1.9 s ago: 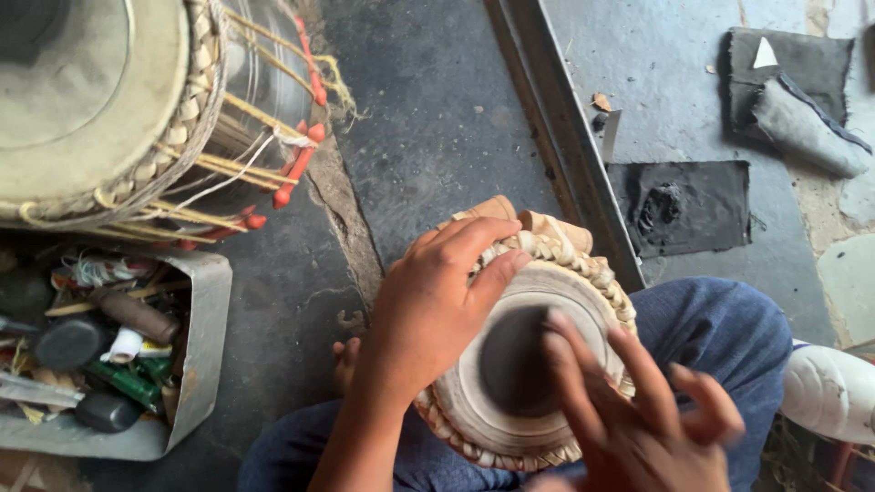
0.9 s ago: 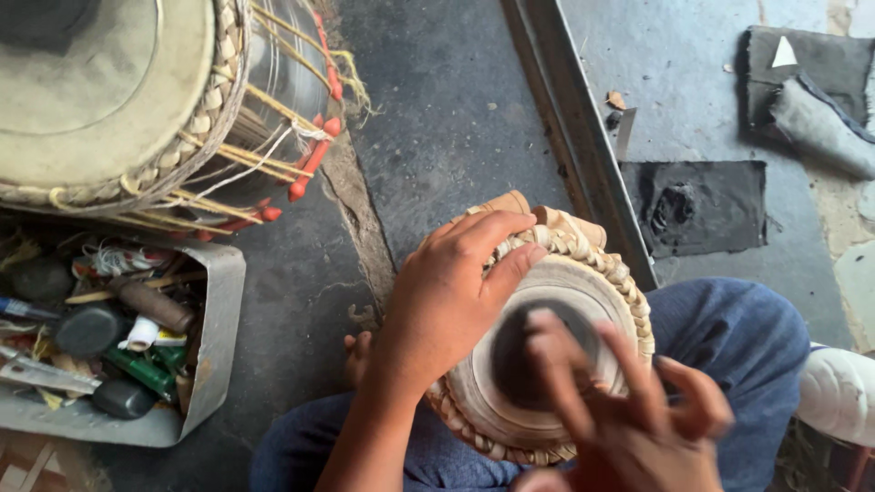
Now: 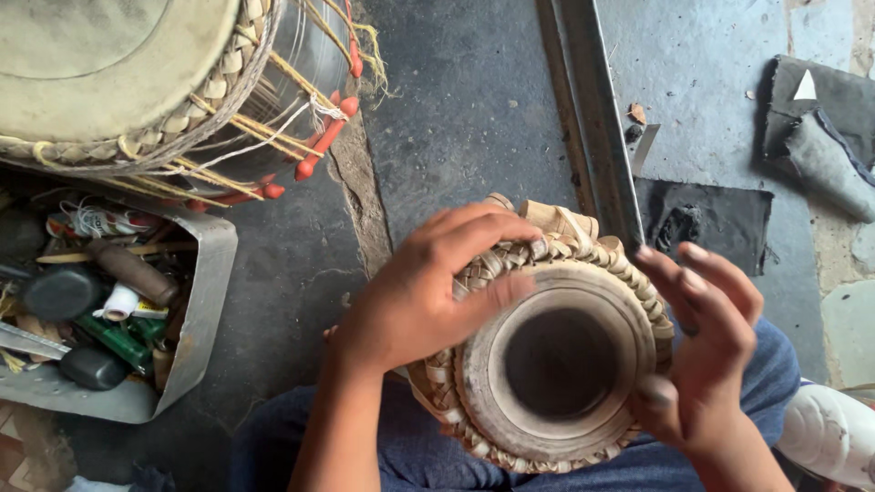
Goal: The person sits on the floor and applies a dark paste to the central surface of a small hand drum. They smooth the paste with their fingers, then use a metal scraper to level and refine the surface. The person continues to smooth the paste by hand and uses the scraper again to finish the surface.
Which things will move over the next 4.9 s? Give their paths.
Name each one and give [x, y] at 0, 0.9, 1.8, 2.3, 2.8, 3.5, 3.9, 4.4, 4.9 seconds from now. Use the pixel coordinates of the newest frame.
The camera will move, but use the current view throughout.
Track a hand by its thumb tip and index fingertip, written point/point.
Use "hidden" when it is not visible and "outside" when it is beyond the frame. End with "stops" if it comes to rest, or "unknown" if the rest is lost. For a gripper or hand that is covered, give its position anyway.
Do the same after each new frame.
left hand: [536, 297]/[536, 238] [494, 356]/[503, 232] [501, 336]/[503, 235] [508, 333]/[500, 238] [508, 272]/[518, 233] [539, 263]/[533, 219] [483, 268]/[449, 266] [525, 240]/[527, 220] [531, 232]/[528, 208]
right hand: [634, 377]/[682, 280] [693, 357]/[741, 278] [697, 351]/[728, 271] [698, 356]/[724, 276] [585, 404]/[605, 374] [580, 403]/[580, 376] [623, 411]/[673, 309] outside/[569, 375] outside/[584, 395]

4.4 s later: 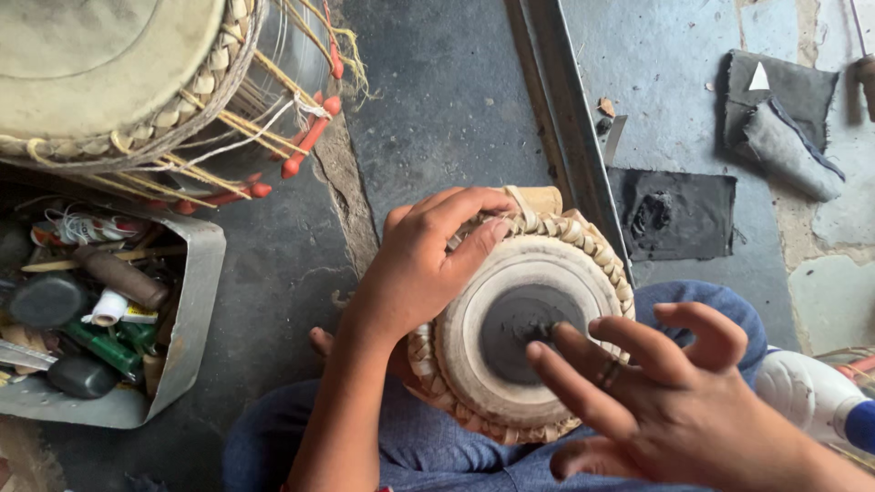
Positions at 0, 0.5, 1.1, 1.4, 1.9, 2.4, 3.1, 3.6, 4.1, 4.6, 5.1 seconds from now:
left hand: [504, 224]/[506, 205] [510, 216]/[506, 194] [487, 228]/[501, 206] [492, 237]/[505, 208] [484, 235]/[507, 202] [481, 240]/[502, 210] [479, 232]/[498, 206] stops
right hand: [569, 460]/[552, 349] outside/[567, 365] [557, 481]/[555, 340] [554, 431]/[548, 338] [566, 377]/[562, 342] [562, 382]/[542, 353] [526, 391]/[522, 359] [524, 416]/[566, 323] [526, 405]/[509, 342] [551, 382]/[554, 323] [520, 394]/[503, 340]

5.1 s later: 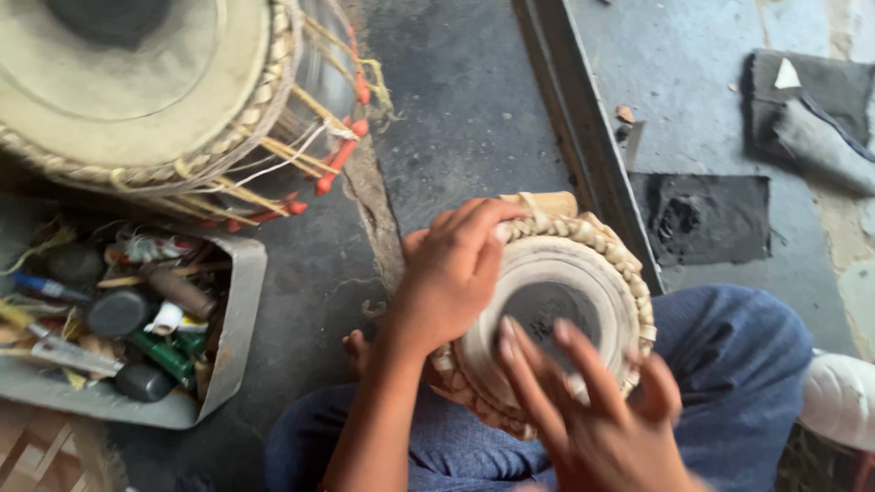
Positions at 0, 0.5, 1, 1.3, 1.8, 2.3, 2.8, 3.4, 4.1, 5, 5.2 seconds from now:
small hand drum with braided rim: [539, 320] [540, 322] [539, 321] [540, 319] [540, 319] [533, 320] [525, 333] stops
left hand: [496, 235]/[518, 211] [495, 238]/[517, 214] [495, 231]/[511, 213] [498, 229]/[512, 211] [495, 231]/[518, 209] [477, 238]/[469, 233] [520, 237]/[524, 211] [505, 244]/[519, 229] stops
right hand: [546, 398]/[527, 343] [519, 444]/[575, 320] [541, 402]/[530, 349] [544, 410]/[562, 336] [516, 453]/[539, 344] [665, 365]/[716, 277] [550, 481]/[546, 349] [574, 396]/[572, 342] [568, 384]/[556, 365] [565, 398]/[559, 357] [548, 412]/[536, 368]

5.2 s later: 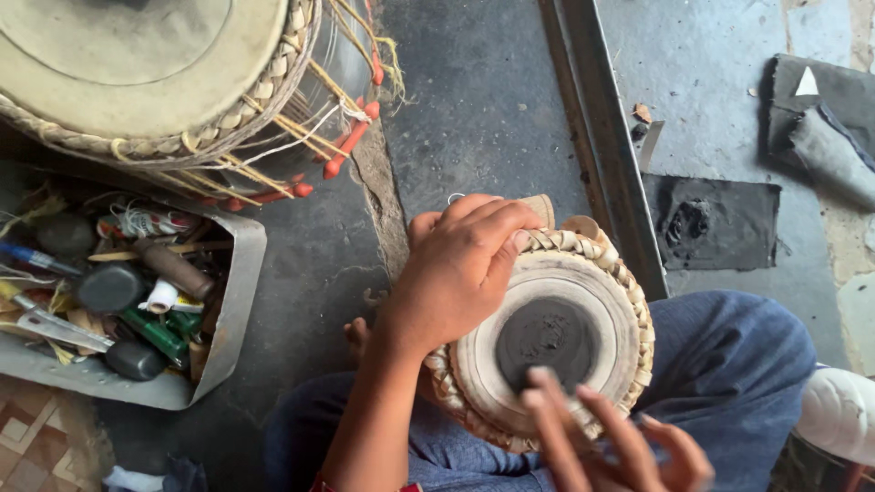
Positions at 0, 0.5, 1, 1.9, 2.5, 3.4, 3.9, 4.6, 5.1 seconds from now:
left hand: [518, 241]/[531, 221] [514, 239]/[532, 217] [518, 240]/[530, 220] [510, 234]/[527, 220] [533, 243]/[545, 223] [533, 233]/[539, 219] [537, 228]/[544, 214] [525, 225]/[530, 215] [522, 230]/[528, 220]
right hand: [549, 411]/[541, 368] [540, 425]/[559, 353] [577, 383]/[566, 349] [534, 389]/[536, 345] [613, 460]/[613, 334] outside/[585, 361] outside/[609, 348] [564, 410]/[541, 352] [567, 395]/[566, 350]

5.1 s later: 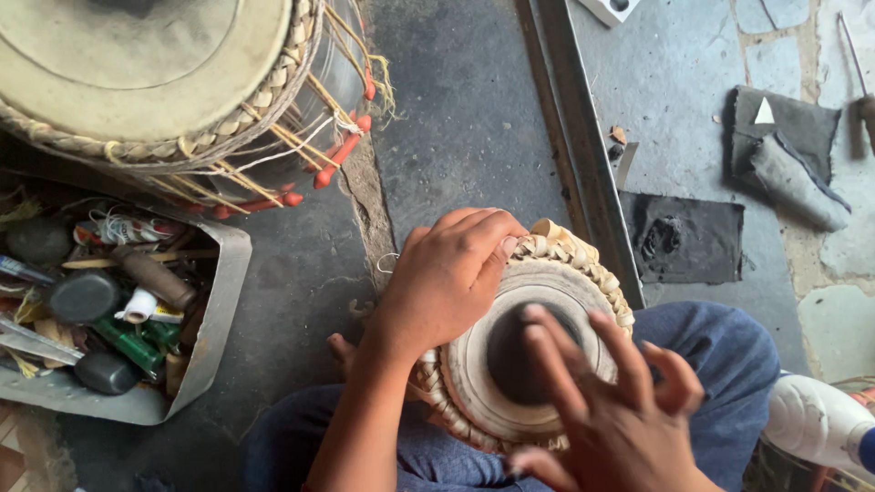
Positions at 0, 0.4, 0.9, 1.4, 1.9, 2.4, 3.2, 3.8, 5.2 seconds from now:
left hand: [509, 241]/[514, 232] [510, 240]/[514, 233] [508, 243]/[508, 237] [506, 237]/[510, 230] [501, 238]/[510, 228] [506, 240]/[510, 233] [495, 221]/[486, 211] [515, 240]/[541, 222] [498, 251]/[466, 245]
right hand: [551, 403]/[551, 359] [555, 402]/[562, 358] [539, 415]/[548, 363] [522, 430]/[529, 369] [528, 439]/[546, 360] [532, 401]/[545, 357] [589, 346]/[653, 296] [527, 466]/[569, 337] [619, 351]/[656, 273]

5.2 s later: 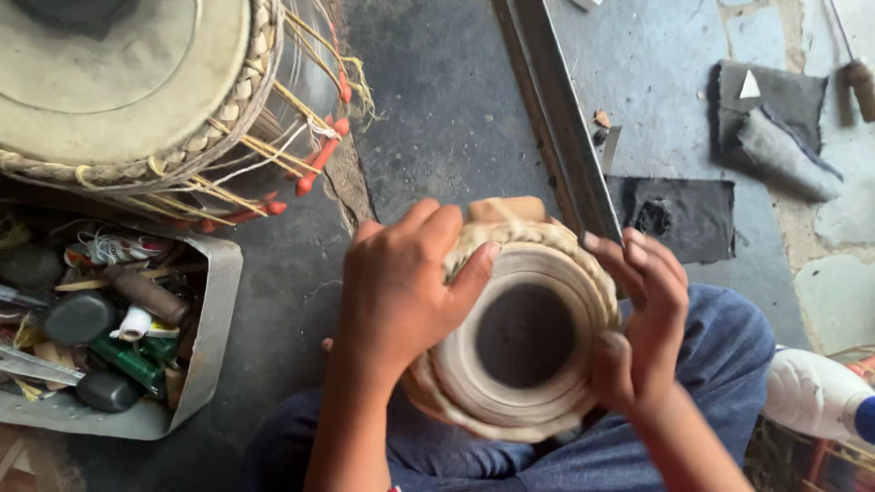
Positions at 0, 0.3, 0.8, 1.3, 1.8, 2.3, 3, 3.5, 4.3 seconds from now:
left hand: [485, 246]/[453, 241] [520, 244]/[525, 212] [492, 237]/[518, 216] [483, 234]/[514, 211] [477, 233]/[511, 210] [470, 223]/[458, 219] [506, 231]/[513, 220] [499, 239]/[512, 222] [487, 234]/[503, 220]
right hand: [606, 338]/[639, 258] [546, 459]/[541, 350] [521, 439]/[566, 322] [514, 415]/[528, 351] [507, 405]/[515, 355] [576, 381]/[584, 261] [522, 468]/[545, 336] [545, 389]/[535, 348] [508, 423]/[518, 376]

